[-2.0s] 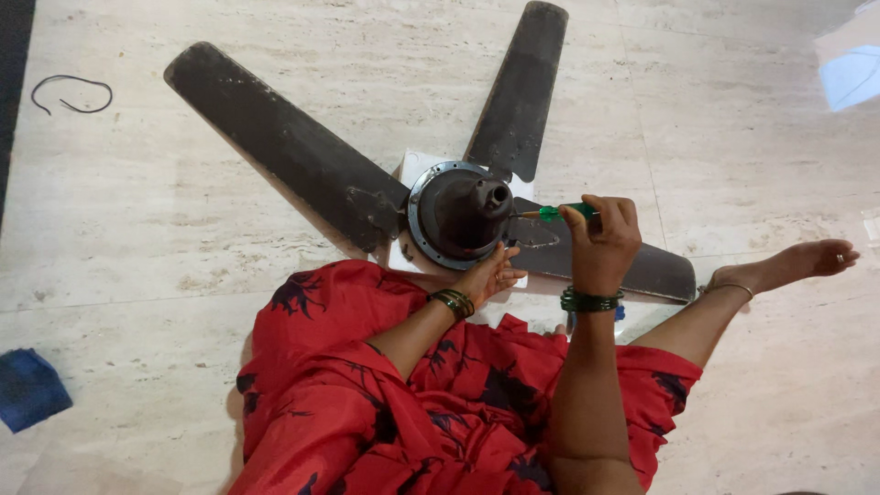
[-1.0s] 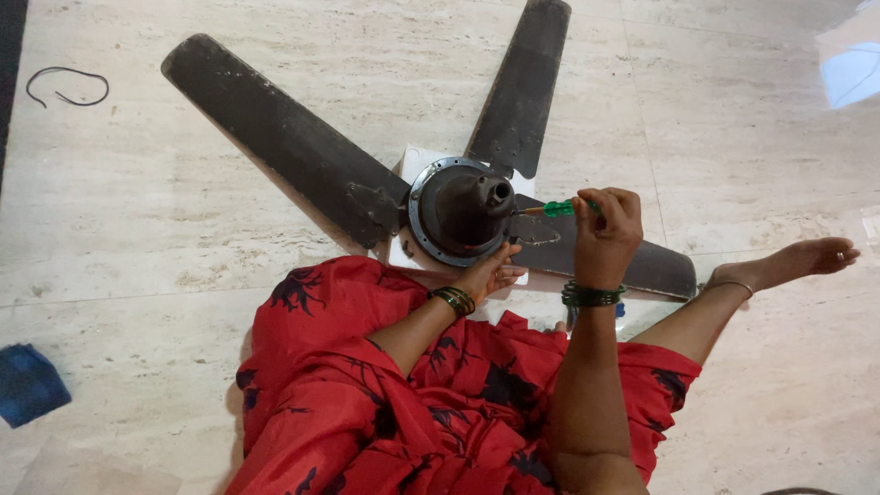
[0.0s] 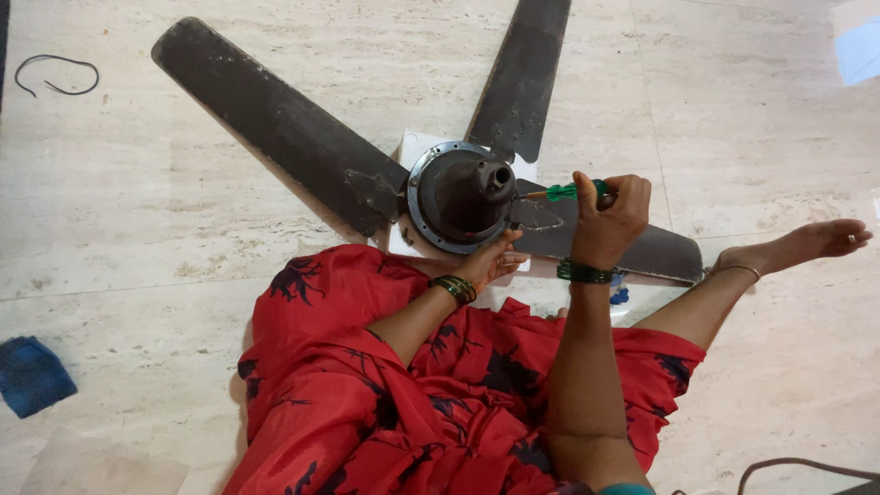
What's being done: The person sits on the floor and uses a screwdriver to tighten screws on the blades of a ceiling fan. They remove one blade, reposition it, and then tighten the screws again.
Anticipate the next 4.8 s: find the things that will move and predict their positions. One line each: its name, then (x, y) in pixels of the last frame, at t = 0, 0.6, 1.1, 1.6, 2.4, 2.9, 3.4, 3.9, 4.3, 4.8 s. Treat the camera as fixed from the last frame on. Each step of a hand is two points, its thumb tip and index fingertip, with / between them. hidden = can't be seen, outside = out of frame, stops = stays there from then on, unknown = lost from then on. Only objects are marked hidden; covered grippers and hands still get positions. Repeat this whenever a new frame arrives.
green-handled screwdriver: (557, 193) (591, 244) (544, 287) (540, 278) stops
fan motor with one attached blade: (462, 197) (462, 197) (462, 197) (462, 197) (501, 180) (520, 169) (559, 184) stops
loose dark brown fan blade: (280, 125) (280, 125) (280, 125) (280, 125) (280, 125) (280, 125) (312, 132) (317, 142) (321, 152) (387, 185)
white foam block: (461, 201) (461, 201) (461, 201) (467, 198) (482, 188) (486, 181) (493, 182) stops
left hand: (506, 235)/(519, 233) (456, 203)/(460, 197) (382, 185)/(385, 182) (412, 225)/(390, 204) (453, 250)/(443, 211) (477, 256)/(459, 218) (433, 208)/(422, 197) (355, 187)/(323, 197) (355, 191)/(346, 190) (295, 186)/(315, 162)
right hand: (574, 171)/(603, 191) (648, 248)/(648, 252) (585, 277)/(580, 280) (505, 267)/(528, 261) (547, 226)/(559, 204) (557, 203)/(565, 172) (556, 212)/(587, 193) (448, 268)/(454, 249) (425, 233)/(422, 231) (589, 231)/(572, 217)

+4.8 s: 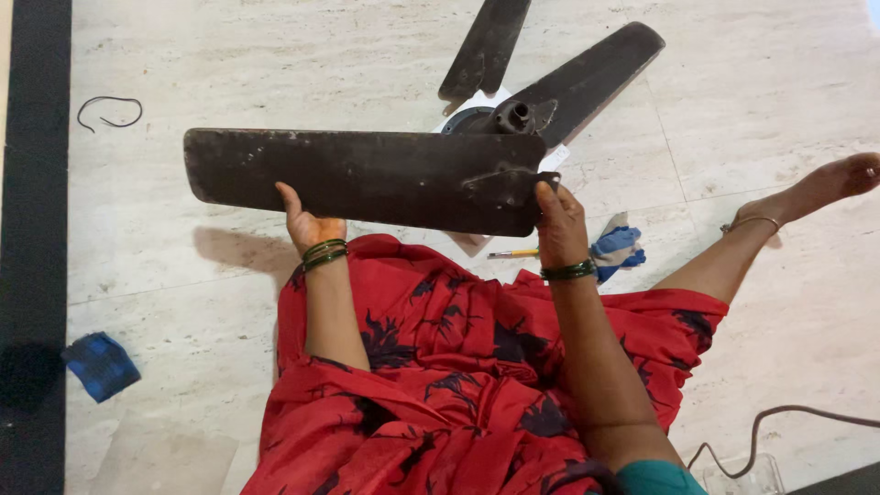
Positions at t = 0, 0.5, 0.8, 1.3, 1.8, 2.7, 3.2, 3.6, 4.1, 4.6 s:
fan motor with one attached blade: (498, 121) (498, 121) (498, 121) (498, 121) (498, 121) (483, 149) (474, 162) (468, 165) (476, 167) (453, 169)
loose dark brown fan blade: (369, 179) (484, 180) (633, 212) (606, 276) (557, 303) (557, 284) (557, 284) (557, 284) (557, 284) (602, 300)
white foam block: (481, 106) (481, 106) (481, 106) (475, 166) (479, 155) (481, 167) (469, 172) (462, 175) (467, 176) (447, 175)
left hand: (276, 186)/(294, 163) (420, 216)/(425, 185) (431, 221)/(434, 202) (408, 180)/(407, 166) (424, 165)/(409, 139) (423, 175)/(411, 154) (415, 207)/(397, 197) (419, 218)/(397, 210) (428, 222)/(406, 212) (489, 225)/(485, 234)
right hand: (546, 187)/(531, 178) (599, 199)/(582, 187) (737, 171)/(707, 156) (583, 211)/(577, 209) (547, 246)/(545, 254) (525, 191)/(528, 186) (516, 185)/(525, 174) (515, 179)/(519, 164) (543, 176)/(551, 164) (593, 258)/(586, 247)

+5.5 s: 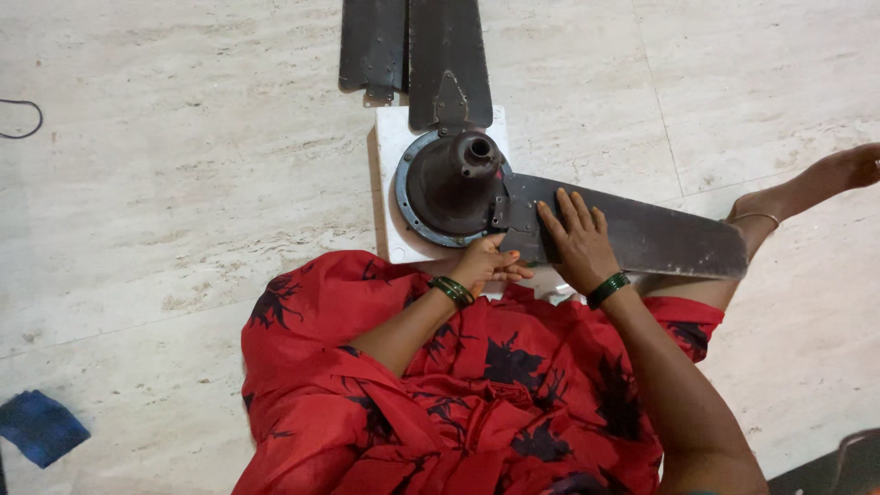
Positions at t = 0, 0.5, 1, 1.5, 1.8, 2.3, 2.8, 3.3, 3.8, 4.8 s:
loose dark brown fan blade: (623, 232) (602, 187) (607, 161) (591, 148) (591, 153) (610, 194) (622, 228) (620, 228) (608, 221) (616, 222)
loose dark brown fan blade: (374, 41) (374, 41) (374, 41) (350, 8) (347, 1) (190, 91) (176, 222) (198, 225) (206, 223) (206, 224)
left hand: (517, 251)/(525, 242) (372, 139)/(380, 137) (389, 104)/(388, 99) (332, 66)/(316, 74) (334, 60)/(334, 71) (251, 176)/(260, 186) (309, 211)/(306, 218) (331, 214)/(325, 211) (348, 210)/(343, 213) (365, 221)/(345, 226)
right hand: (552, 253)/(542, 203) (547, 231)/(541, 218) (539, 226)/(533, 207) (536, 221)/(528, 202) (535, 225)/(527, 205) (532, 232)/(525, 210) (538, 231)/(526, 207) (535, 231)/(521, 208) (528, 226)/(514, 204) (542, 217)/(529, 195)

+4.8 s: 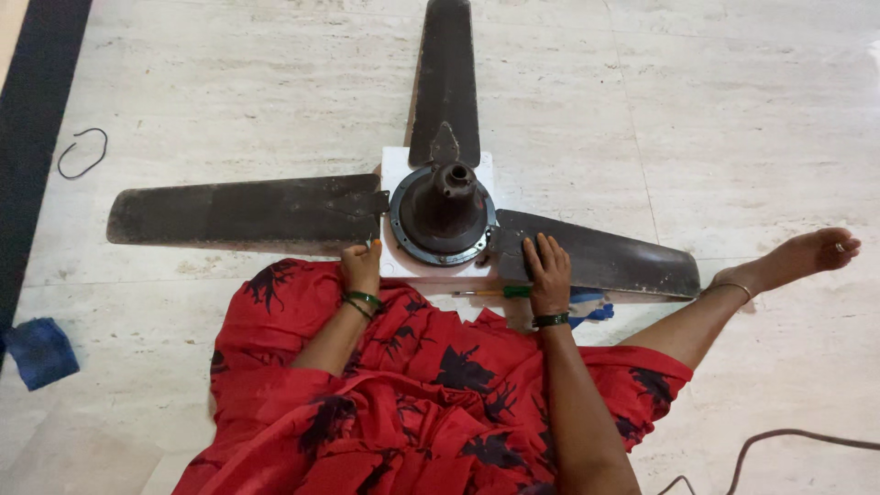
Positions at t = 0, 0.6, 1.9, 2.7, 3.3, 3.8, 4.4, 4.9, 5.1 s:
fan motor with one attached blade: (443, 213) (442, 213) (459, 211) (461, 206) (460, 212) (455, 215) (451, 210) (457, 217) (457, 217)
loose dark brown fan blade: (595, 260) (592, 259) (638, 264) (612, 244) (606, 242) (606, 242) (606, 242) (608, 247) (608, 255)
left hand: (381, 241)/(363, 244) (449, 235)/(430, 169) (426, 220)/(433, 213) (412, 199)/(420, 174) (414, 190)/(424, 169) (408, 201)/(416, 176) (403, 205)/(406, 179) (399, 218)/(402, 197) (448, 246)/(458, 236)
right hand: (538, 261)/(528, 238) (535, 263)/(525, 239) (547, 279)/(537, 259) (548, 246)/(539, 222) (459, 276)/(498, 241) (465, 266)/(505, 231) (475, 259)/(512, 214) (593, 257)/(590, 260) (585, 254)/(580, 253)

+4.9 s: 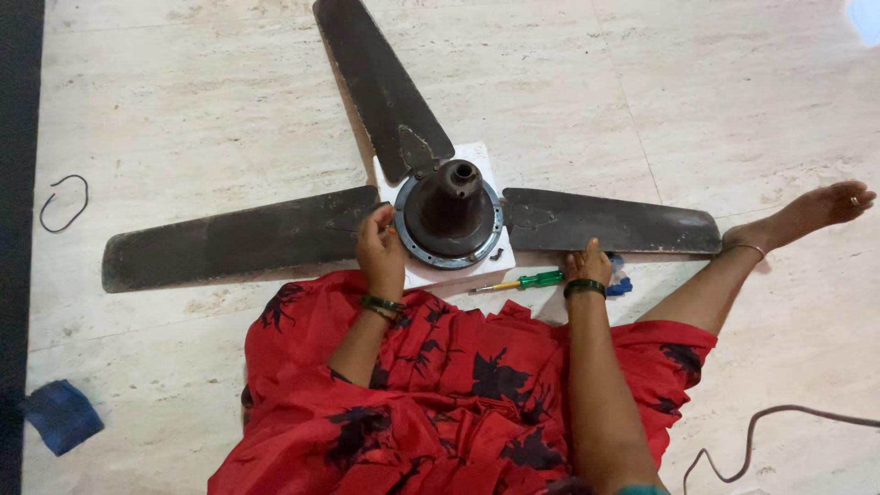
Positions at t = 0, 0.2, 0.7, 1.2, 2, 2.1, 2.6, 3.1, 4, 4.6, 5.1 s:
loose dark brown fan blade: (609, 224) (610, 231) (624, 212) (626, 225) (632, 245) (630, 247) (628, 246) (625, 248) (614, 247) stops
small dark screw: (496, 254) (496, 254) (496, 254) hidden hidden hidden hidden hidden (504, 232) (491, 230) (491, 231)
left hand: (389, 232)/(389, 210) (446, 254)/(455, 241) (480, 270)/(491, 255) (497, 289)/(504, 250) (508, 285)/(510, 247) (508, 285)/(509, 250) (514, 282)/(516, 247) (516, 277)/(520, 247) (504, 276)/(511, 254) stops
right hand: (594, 235)/(591, 238) (586, 232)/(580, 231) (605, 228)/(603, 232) (593, 242)/(595, 243) (589, 257)/(592, 251) (587, 257)/(591, 254) (590, 262)/(588, 259) (506, 269)/(507, 268) (514, 233)/(513, 223) (505, 234)/(499, 225) (502, 232)/(498, 226)

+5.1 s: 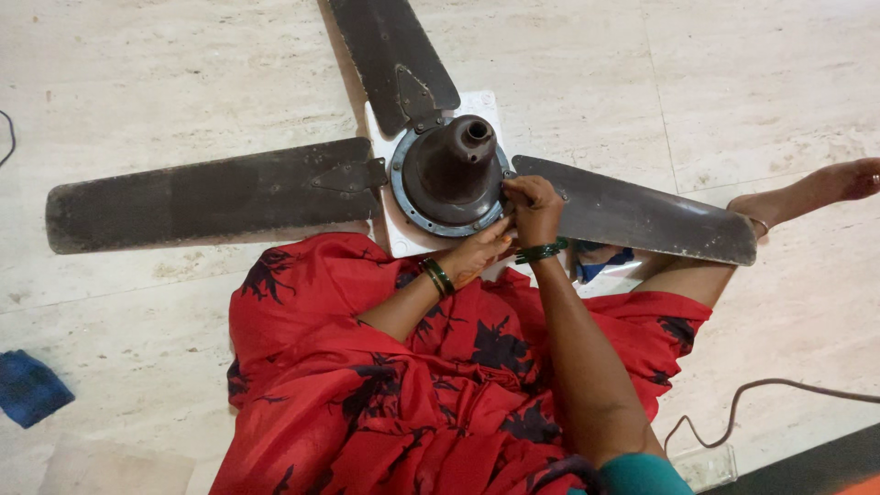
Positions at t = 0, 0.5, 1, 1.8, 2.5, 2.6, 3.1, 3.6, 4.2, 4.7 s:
right hand: (512, 190)/(508, 184) (511, 191)/(505, 185) (509, 188)/(510, 185) (510, 188)/(510, 182) (508, 188)/(511, 183) (510, 188)/(512, 183) (509, 190)/(511, 182) (507, 186)/(513, 176) (511, 188)/(513, 179) (526, 251)/(523, 242)

